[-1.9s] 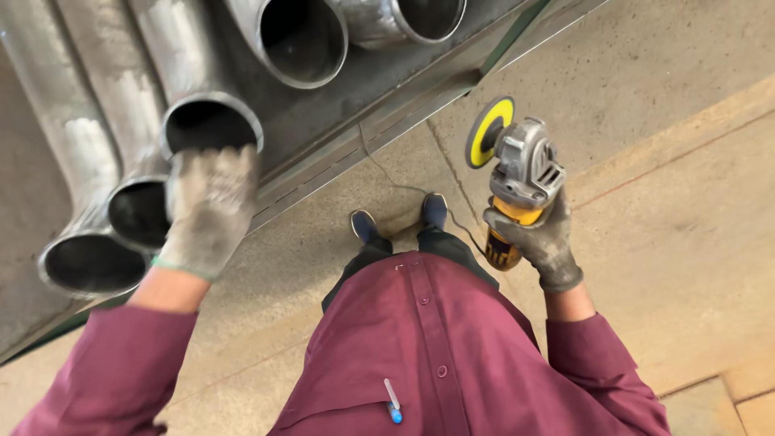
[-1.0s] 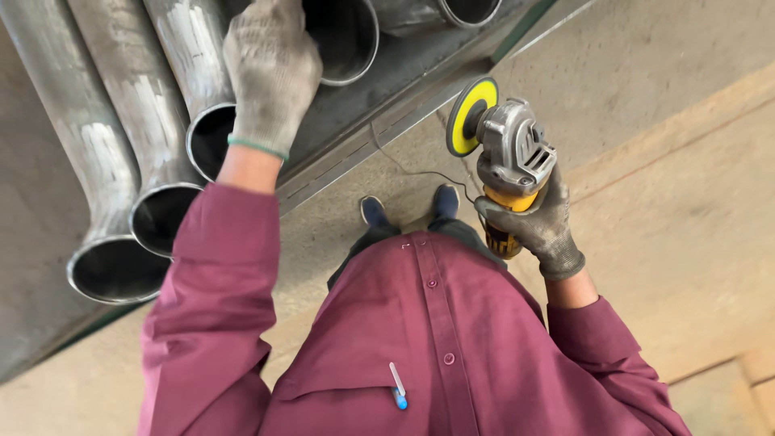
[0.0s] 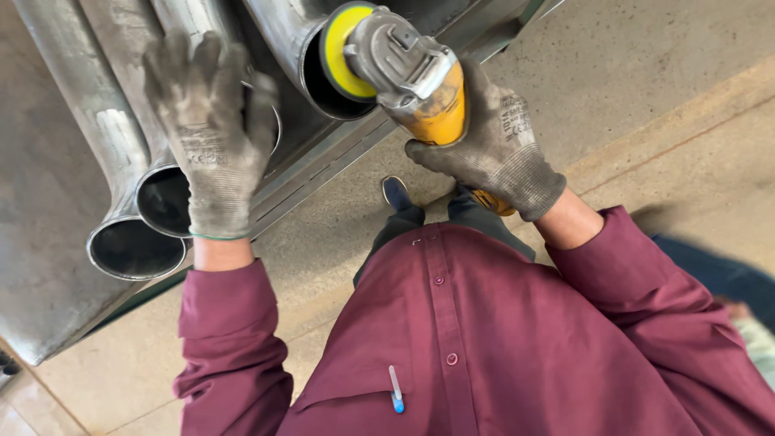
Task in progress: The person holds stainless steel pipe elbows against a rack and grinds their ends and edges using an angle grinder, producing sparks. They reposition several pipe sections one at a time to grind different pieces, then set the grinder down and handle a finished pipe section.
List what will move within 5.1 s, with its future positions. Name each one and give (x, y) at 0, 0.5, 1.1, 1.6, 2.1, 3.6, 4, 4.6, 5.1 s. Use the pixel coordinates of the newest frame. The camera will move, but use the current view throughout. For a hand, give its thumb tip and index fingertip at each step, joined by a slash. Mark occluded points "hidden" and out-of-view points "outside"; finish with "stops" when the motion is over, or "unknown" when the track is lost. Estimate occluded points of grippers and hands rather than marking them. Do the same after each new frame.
yellow angle grinder: (420, 91) (409, 123) (397, 113) (396, 113) (453, 127) (453, 128) (433, 105) (450, 79) (455, 133)
left hand: (251, 100)/(236, 72) (207, 125)/(197, 72) (203, 118)/(198, 72) (208, 121)/(200, 73) (209, 122)/(202, 75) (218, 115)/(210, 81) (214, 121)/(211, 79) (218, 124)/(215, 80) (215, 118)/(213, 84)
right hand: (407, 151)/(438, 65) (416, 182)/(438, 107) (404, 179)/(420, 101) (401, 183)/(414, 97) (462, 177)/(483, 103) (476, 169)/(492, 103) (447, 156)/(468, 83) (457, 140)/(488, 65) (458, 188)/(481, 110)

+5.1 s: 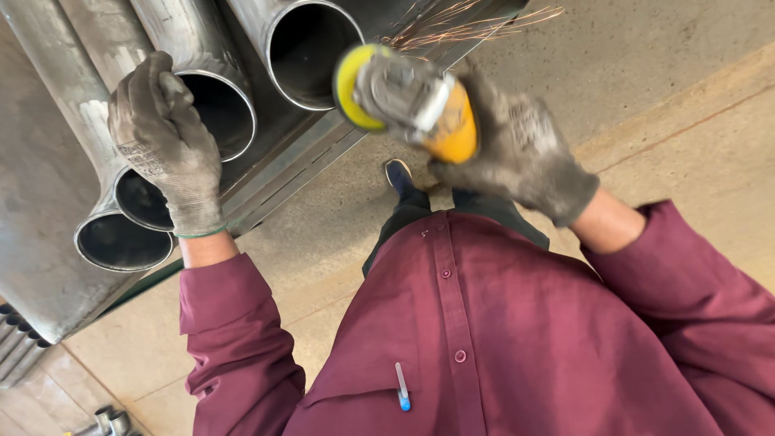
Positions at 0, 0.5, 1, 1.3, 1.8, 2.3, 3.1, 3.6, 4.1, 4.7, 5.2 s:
yellow angle grinder: (427, 109) (394, 149) (422, 78) (373, 165) (523, 122) (708, 46) outside outside outside outside outside
steel pipe elbow: (266, 18) (266, 18) (266, 18) (266, 18) outside outside stops
left hand: (170, 98)/(164, 61) (164, 92)/(159, 64) (159, 89)/(155, 64) (154, 100)/(149, 72) (324, 55)/(287, 9) outside outside outside unknown
right hand: (433, 169)/(455, 82) (396, 199)/(413, 122) (412, 141)/(436, 59) (377, 206)/(375, 133) (499, 172)/(531, 91) (660, 95)/(713, 16) (729, 24)/outside (737, 26)/outside outside outside outside

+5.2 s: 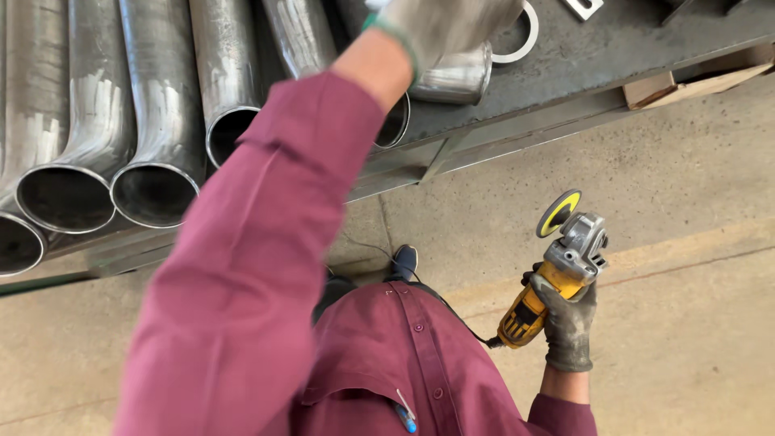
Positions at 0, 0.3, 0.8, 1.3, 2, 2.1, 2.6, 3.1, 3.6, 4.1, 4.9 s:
yellow angle grinder: (562, 271) (566, 286) (553, 272) (386, 210) (302, 205) (301, 210) (299, 194) (324, 184) (344, 206) (349, 191) (337, 150)
right hand: (535, 278)/(557, 255) (538, 291)/(561, 269) (528, 288)/(551, 259) (366, 242)/(379, 195) (313, 254)/(326, 180) (310, 257)/(320, 191) (306, 249)/(316, 180) (339, 239)/(346, 172) (359, 251)/(369, 189) (364, 235)/(381, 178) (341, 193)/(346, 121)

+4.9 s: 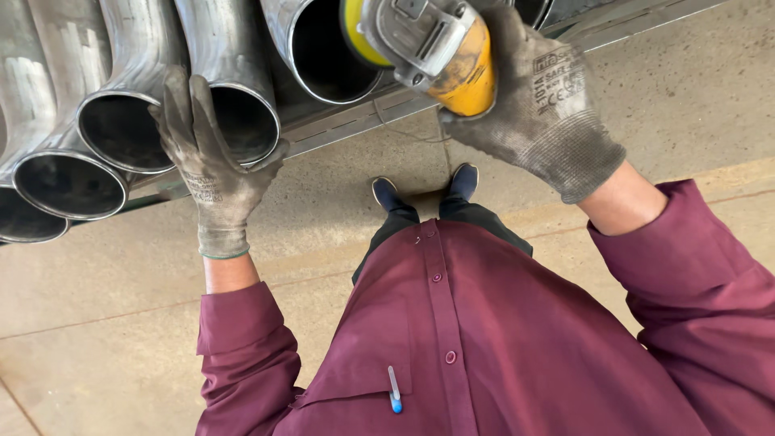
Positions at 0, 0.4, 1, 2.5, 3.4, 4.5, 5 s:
yellow angle grinder: (438, 51) (465, 78) (432, 135) (371, 119) (376, 61) (544, 161) (713, 128)
steel pipe elbow: (288, 19) (288, 19) (288, 19) (288, 19) (288, 19) outside outside
left hand: (286, 147)/(196, 86) (284, 146)/(195, 86) (286, 149)/(192, 85) (291, 145)/(191, 81) (287, 143)/(192, 83) (375, 93)/(364, 46) (361, 72)/(353, 37)
right hand: (438, 114)/outside (455, 142)/(493, 49) (423, 193)/(454, 119) (392, 179)/(412, 100) (396, 124)/(415, 11) (510, 199)/(564, 137) (670, 162)/(715, 101)

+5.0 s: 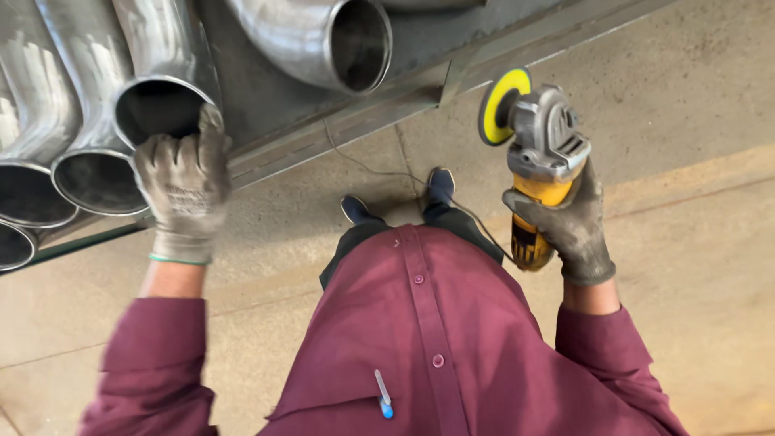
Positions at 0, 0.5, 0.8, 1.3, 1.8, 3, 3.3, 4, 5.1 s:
yellow angle grinder: (541, 167) (559, 163) (546, 157) (472, 163) (374, 112) (364, 170) (359, 141) (402, 151) (343, 105)
steel pipe elbow: (163, 46) (146, 68) stops
steel pipe elbow: (297, 34) (274, 13) (268, 32) (258, 54) stops
left hand: (228, 131)/(208, 107) (307, 76)/(320, 79) (320, 118)/(319, 114) (322, 137)/(287, 102) (299, 220)/(281, 197) (266, 231)/(245, 209) (268, 231)/(246, 207) (258, 236)/(234, 212) (259, 241)/(237, 216)
right hand: (508, 198)/(544, 142) (530, 191)/(559, 138) (520, 190)/(542, 138) (442, 200)/(481, 135) (368, 172)/(401, 105) (375, 225)/(392, 152) (361, 201)/(379, 127) (404, 194)/(433, 130) (376, 158)/(385, 83)

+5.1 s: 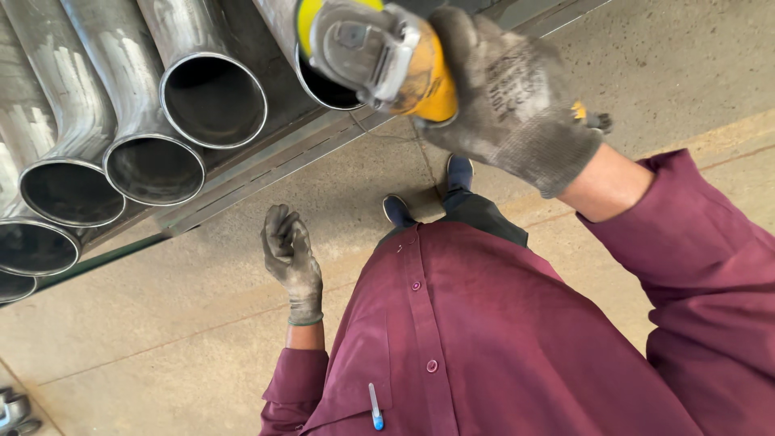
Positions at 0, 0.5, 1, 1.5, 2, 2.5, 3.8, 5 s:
yellow angle grinder: (390, 61) (426, 41) (444, 48) (406, 152) (437, 121) (437, 126) outside outside
left hand: (297, 227)/(273, 203) (298, 223)/(273, 198) (301, 222)/(278, 199) (297, 226)/(274, 204) (302, 227)/(281, 205) (298, 231)/(276, 208) (275, 74)/(256, 55) outside
right hand: (425, 118)/(437, 28) (445, 104)/(467, 9) (440, 114)/(477, 9) (406, 210)/(424, 138) (422, 182)/(452, 103) (412, 177)/(430, 116) outside outside

